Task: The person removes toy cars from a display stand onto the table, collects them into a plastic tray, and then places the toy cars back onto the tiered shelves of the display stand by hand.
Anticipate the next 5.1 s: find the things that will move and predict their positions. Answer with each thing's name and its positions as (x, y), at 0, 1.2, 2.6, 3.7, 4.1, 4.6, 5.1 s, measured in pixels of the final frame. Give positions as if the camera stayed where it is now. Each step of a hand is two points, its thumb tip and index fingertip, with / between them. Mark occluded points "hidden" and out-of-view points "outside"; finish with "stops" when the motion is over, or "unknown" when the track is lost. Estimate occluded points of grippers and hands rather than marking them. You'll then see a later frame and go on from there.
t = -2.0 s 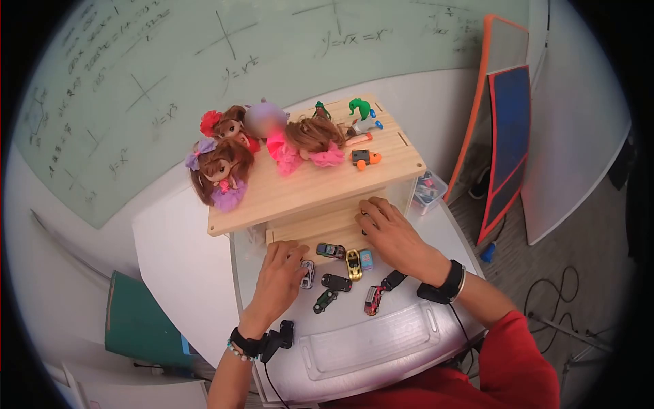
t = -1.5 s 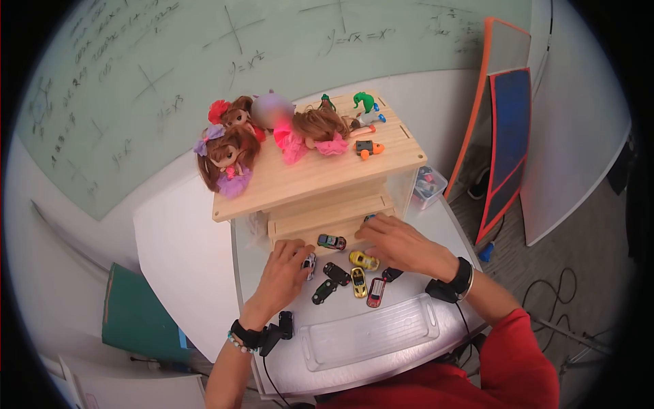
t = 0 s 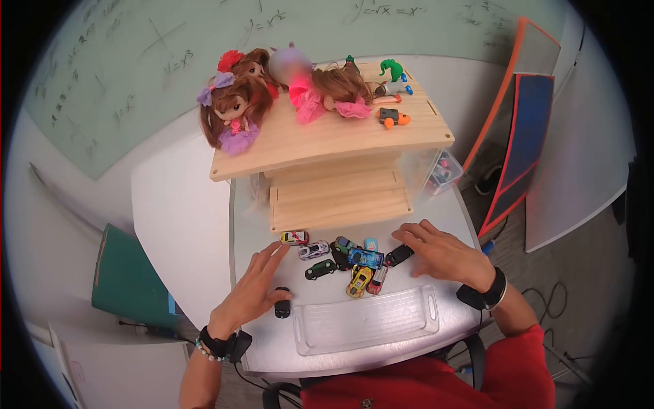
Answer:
white toy race car: (314, 249) (317, 250) hidden (336, 268) stops
light blue toy van: (371, 245) (371, 245) (371, 245) (371, 245) (359, 244) (344, 242) (352, 276)
yellow toy car: (359, 281) (359, 281) hidden (277, 296) (305, 296) (354, 294) (354, 294)
yellow, white and red toy car: (294, 237) (306, 237) hidden (324, 247) (317, 237) (338, 244) (367, 253)
red toy car with striped roof: (377, 280) (375, 277) (335, 299) stops
green multicolored toy car: (344, 245) (341, 240) hidden (348, 275) hidden hidden hidden
black toy car: (399, 255) hidden hidden (387, 280) (386, 287) (384, 297) (384, 297)
left hand: (289, 296)/(288, 245) (313, 289)/(318, 236) (324, 261)/(329, 222) (279, 304)/(281, 255) (312, 285)/(315, 234) (331, 275)/(324, 225) (333, 294)/(343, 247)
right hand: (417, 272)/(398, 237) (384, 281)/(356, 235) (343, 262)/(331, 217) (410, 288)/(375, 245) (360, 275)/(333, 232) (344, 268)/(323, 230) (370, 297)/(334, 269)

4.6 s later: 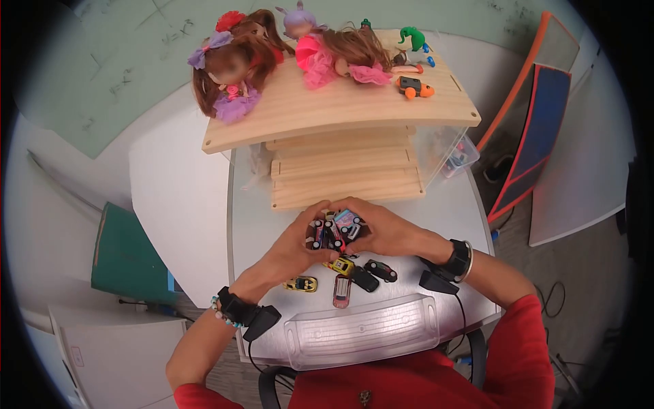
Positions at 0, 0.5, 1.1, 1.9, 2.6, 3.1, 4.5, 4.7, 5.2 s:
light blue toy van: (349, 223) (358, 262) (361, 285) (341, 270) (325, 239) (320, 281) (334, 256) (331, 240) (322, 257)
dark green toy car: hidden hidden hidden hidden hidden hidden (366, 263) (367, 248) (372, 271)
yellow, white and red toy car: (344, 226) (377, 239) (377, 239) (377, 239) (377, 239) (377, 239) hidden (348, 245) hidden
red toy car with striped roof: (341, 291) (341, 291) (341, 291) (341, 291) (341, 291) (341, 291) hidden hidden (342, 234)
left hand: (334, 258)/(329, 204) (336, 280)/(350, 230) (340, 305)/(354, 264) (312, 294)/(333, 245) (339, 250)/(336, 207) (339, 288)/(341, 234) (334, 271)/(342, 238) (335, 255)/(340, 227) (327, 274)/(331, 245)
right hand: (349, 251)/(328, 208) (376, 285)/(339, 253) (387, 308)/(349, 279) (404, 283)/(373, 240) (360, 264)/(343, 206) (383, 286)/(349, 254) (363, 277)/(344, 249) (358, 268)/(347, 237) (375, 268)/(348, 254)

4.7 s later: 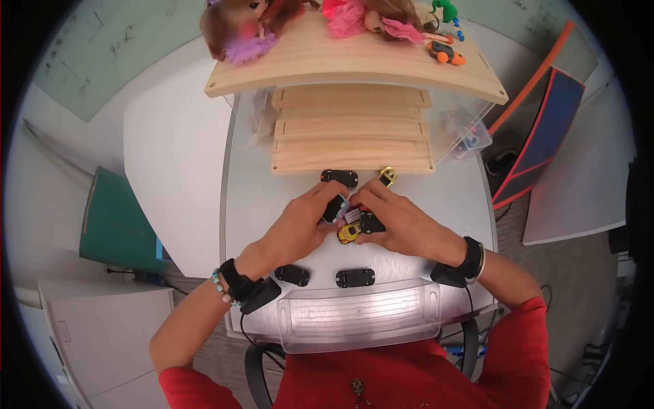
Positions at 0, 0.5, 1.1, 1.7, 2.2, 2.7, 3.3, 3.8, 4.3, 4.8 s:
light blue toy van: (334, 210) (325, 226) hidden hidden (346, 331) stops
dark green toy car: (371, 222) (376, 247) (384, 251) (381, 331) (408, 320) stops
yellow toy car: (349, 232) (351, 243) (356, 244) (366, 322) (369, 311) stops
gold toy sports car: (386, 178) (386, 178) (386, 178) (386, 178) (386, 178) (386, 178) (386, 178) (386, 178) (381, 185) (378, 189)
yellow, white and red toy car: (353, 216) hidden hidden hidden (383, 314) stops
red toy car with striped roof: hidden (346, 203) (322, 198) (322, 198) (322, 198) (322, 198) (322, 198) (322, 198) (326, 199) (329, 199)
green multicolored toy car: hidden hidden (307, 237) (307, 237) (307, 237) (319, 218) (369, 317) hidden hidden hidden
black toy car: (292, 275) (292, 275) (292, 275) (292, 275) (292, 275) (294, 265) (315, 319) (314, 330) stops
toy car with black underside: hidden hidden (281, 249) (281, 249) (281, 249) (280, 244) (293, 279) (305, 309) stops
left hand: (338, 226)/(346, 195) (330, 245)/(338, 213) (302, 328)/(340, 307) (312, 344)/(349, 322) (281, 287)/(288, 248) (277, 271)/(288, 252) (292, 342)/(327, 325) (302, 269)/(314, 245) (326, 210)/(348, 178) (336, 202)/(352, 174)
right hand: (362, 242)/(352, 207) (382, 243)/(355, 224) (383, 260)/(364, 235) (395, 333)/(370, 316) (356, 265)/(326, 251) (339, 234)/(318, 229) (391, 327)/(363, 328) (370, 281)/(345, 270) (399, 211)/(377, 197) (396, 201)/(389, 185)

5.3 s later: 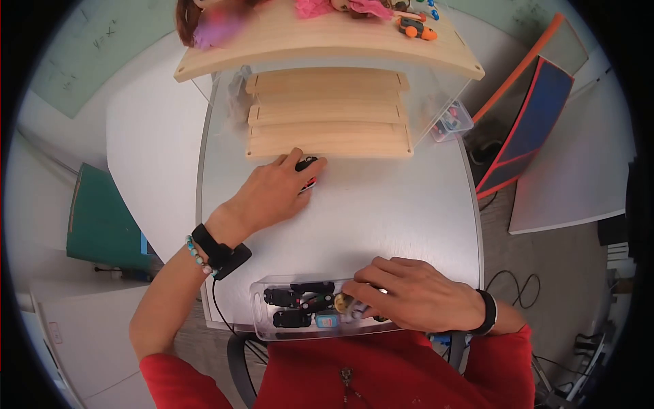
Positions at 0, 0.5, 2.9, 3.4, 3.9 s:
clear plastic tray: (329, 306) (329, 306) hidden hidden (322, 225)
gold toy sports car: (350, 181) (341, 206) stops
red toy car with striped roof: (308, 185) hidden (302, 225) stops
toy car with black underside: (307, 164) (295, 290) hidden hidden hidden
left hand: (304, 191)/(321, 160) (295, 316)/(316, 285) unknown
right hand: (375, 308)/(354, 285) (381, 282)/(375, 264) unknown

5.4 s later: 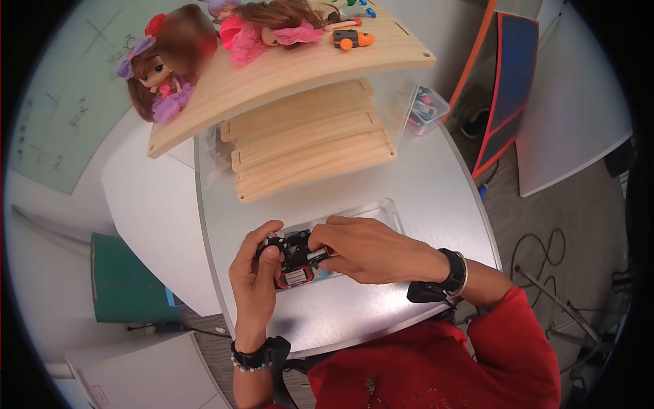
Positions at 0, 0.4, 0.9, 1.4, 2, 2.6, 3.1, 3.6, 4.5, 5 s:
white toy race car: (319, 255) (314, 243) (319, 239) (313, 232) (316, 233) (316, 235) (317, 234) (319, 216) (338, 194) (339, 192)
red and blue toy race car: (272, 246) (267, 247) (276, 250) (285, 253) (287, 254) (285, 255) (285, 254) (283, 253) (288, 255) (288, 255)
left hand: (278, 243)/(280, 227) (259, 247)/(274, 223) (292, 260)/(280, 234) (302, 264)/(291, 237) (297, 262)/(290, 236) (299, 263)/(289, 241) (299, 262)/(286, 238) (297, 259)/(283, 238) (301, 262)/(287, 239) (302, 262)/(288, 239)
right hand: (330, 268)/(325, 251) (321, 258)/(315, 231) (320, 249)/(315, 226) (325, 241)/(295, 216) (330, 243)/(310, 220) (326, 249)/(307, 224) (323, 248)/(312, 222) (326, 224)/(318, 203) (361, 167)/(336, 183) (354, 174)/(337, 181)

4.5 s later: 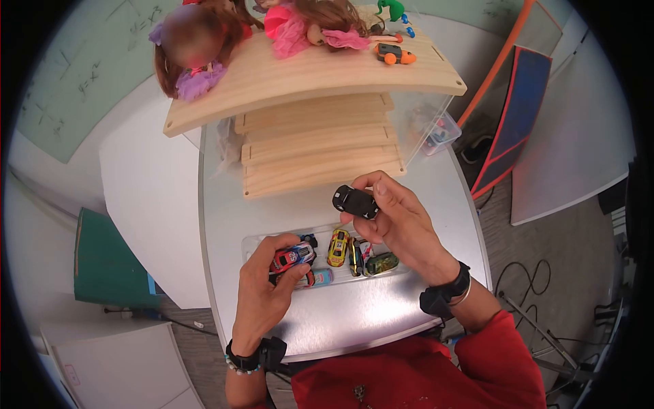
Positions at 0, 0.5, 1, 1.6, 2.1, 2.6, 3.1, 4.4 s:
white toy race car: (356, 202) (355, 200) (357, 201) (346, 198) (348, 201) (353, 211) (343, 212) hidden
left hand: (306, 266)/(295, 241) (307, 266)/(296, 241) (307, 267)/(297, 244) (309, 267)/(299, 244) (312, 267)/(301, 244) (313, 267)/(302, 245) (311, 266)/(300, 245) (265, 135)/(266, 125)
right hand: (381, 179)/(354, 191) (374, 184)/(355, 190) (364, 203)/(351, 184) (362, 208)/(338, 178) (363, 203)/(338, 182) (359, 213)/(338, 195) (361, 211)/(336, 191) (341, 129)/(336, 118)

